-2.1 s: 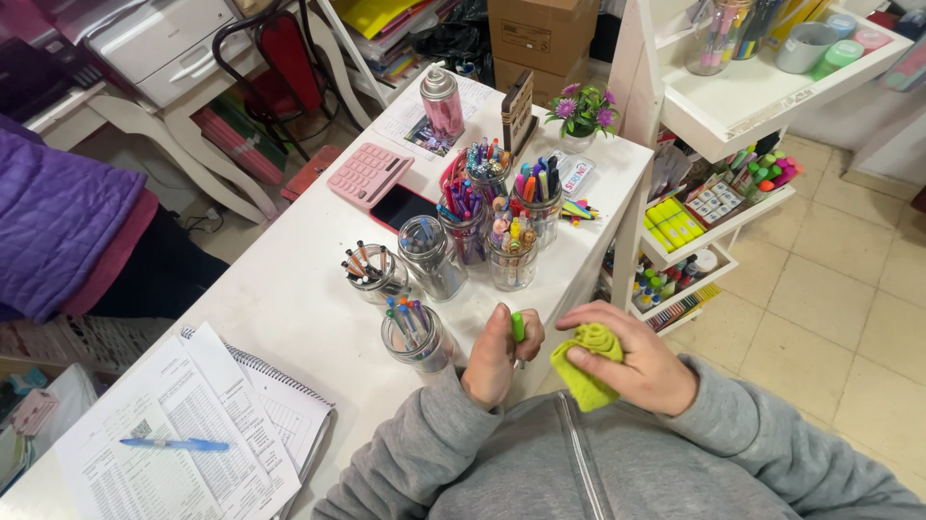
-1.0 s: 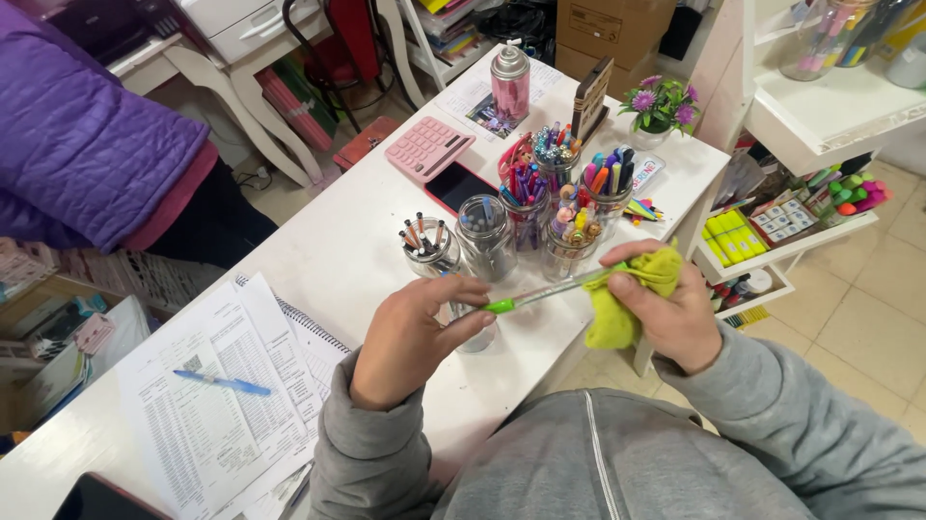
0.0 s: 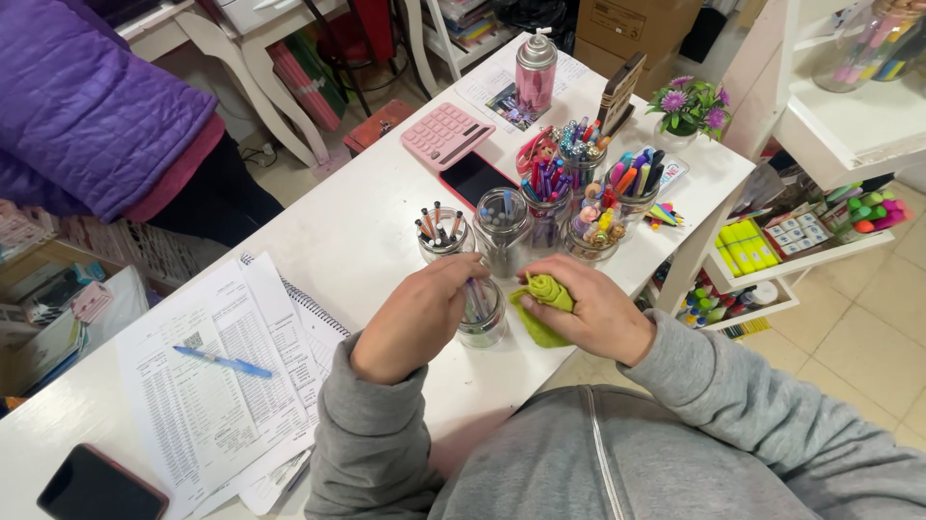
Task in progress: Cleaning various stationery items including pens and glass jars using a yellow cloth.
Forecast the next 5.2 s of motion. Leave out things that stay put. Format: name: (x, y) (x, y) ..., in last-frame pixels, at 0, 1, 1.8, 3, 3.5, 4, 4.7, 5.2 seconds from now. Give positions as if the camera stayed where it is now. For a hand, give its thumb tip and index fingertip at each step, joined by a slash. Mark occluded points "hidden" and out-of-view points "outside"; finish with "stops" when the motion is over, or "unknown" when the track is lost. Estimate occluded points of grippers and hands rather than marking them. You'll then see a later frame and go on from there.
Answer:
yellow cloth: (546, 308) (569, 312) (797, 332) outside outside outside outside outside
glass jar of blue, orange and green pens: (480, 311) (529, 291) (768, 352) outside outside outside outside outside
left hand: (463, 286)/(485, 271) (562, 320)/(535, 238) (802, 396)/(817, 340) outside outside outside outside outside
right hand: (525, 303)/(520, 276) (559, 347)/(566, 283) (807, 341)/(781, 324) outside outside outside outside outside

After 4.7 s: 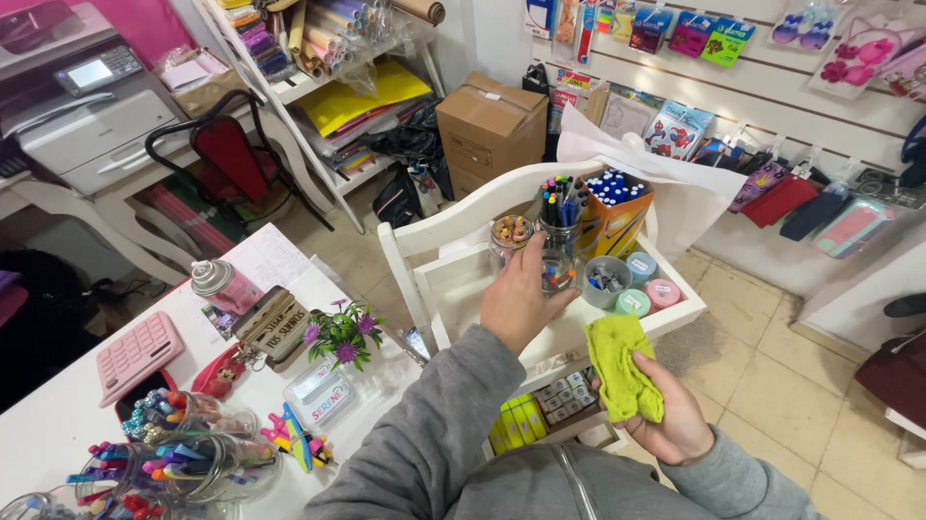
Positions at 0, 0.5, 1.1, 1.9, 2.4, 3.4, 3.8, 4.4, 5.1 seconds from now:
yellow cloth: (624, 367) (633, 378) (562, 420) (380, 511) outside outside outside outside outside
glass jar of blue, orange and green pens: (557, 269) (577, 257) (555, 284) stops
clear glass jar: (231, 467) (231, 467) (231, 467) (231, 467) (231, 467) (207, 474) (234, 478) (273, 519) (331, 514)
bundle of colorful markers: (190, 461) (190, 461) (190, 461) (190, 461) (190, 461) (173, 474) (214, 482) outside (323, 509)
glass jar of novelty-topped pens: outside outside outside outside outside outside outside (200, 459) (217, 445)
left hand: (576, 292)/(538, 233) (588, 286)/(559, 220) (504, 406)/(497, 382) outside outside outside outside (201, 493)/(120, 462) (238, 471)/(227, 464)
right hand: (642, 358)/(603, 352) (652, 374)/(612, 370) (571, 404)/(540, 405) (393, 478)/(360, 483) outside outside/(187, 487) outside/(216, 507) outside outside

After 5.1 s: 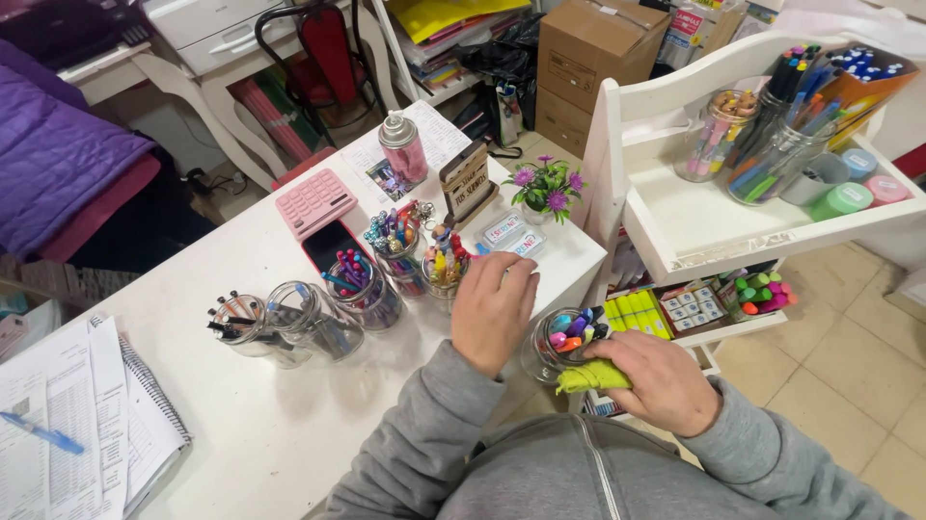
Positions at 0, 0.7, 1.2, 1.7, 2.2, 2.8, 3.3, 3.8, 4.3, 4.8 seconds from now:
yellow cloth: (593, 377) (661, 337) (655, 318) (663, 323) (685, 329) (615, 374) (682, 297) (541, 278) (530, 298) (618, 302)
clear glass jar: (557, 347) (622, 312) (614, 296) (618, 301) (596, 305) (582, 334) (527, 314) (601, 344) (595, 331) (608, 305)
bundle of colorful markers: (576, 331) (653, 289) (647, 270) (657, 272) (613, 282) (598, 325) (644, 256) (507, 238) (507, 258) (507, 258)
small potted purple flowers: (546, 189) (565, 183) (529, 170) (517, 179) stops
left hand: (533, 274)/(532, 262) (559, 188)/(564, 179) (535, 181)/(538, 167) (609, 203)/(605, 189) (620, 352)/(596, 262) (583, 378)/(574, 296) (548, 344)/(510, 269) (609, 392)/(586, 289) (592, 373)/(580, 279) (618, 339)/(589, 242)
right hand: (605, 391)/(591, 352) (670, 348)/(664, 313) (663, 327)/(660, 295) (671, 334)/(668, 300) (751, 308)/(676, 316) (590, 342)/(584, 295) (708, 247)/(701, 233) (554, 244)/(549, 244) (537, 270)/(533, 246) (636, 264)/(624, 266)

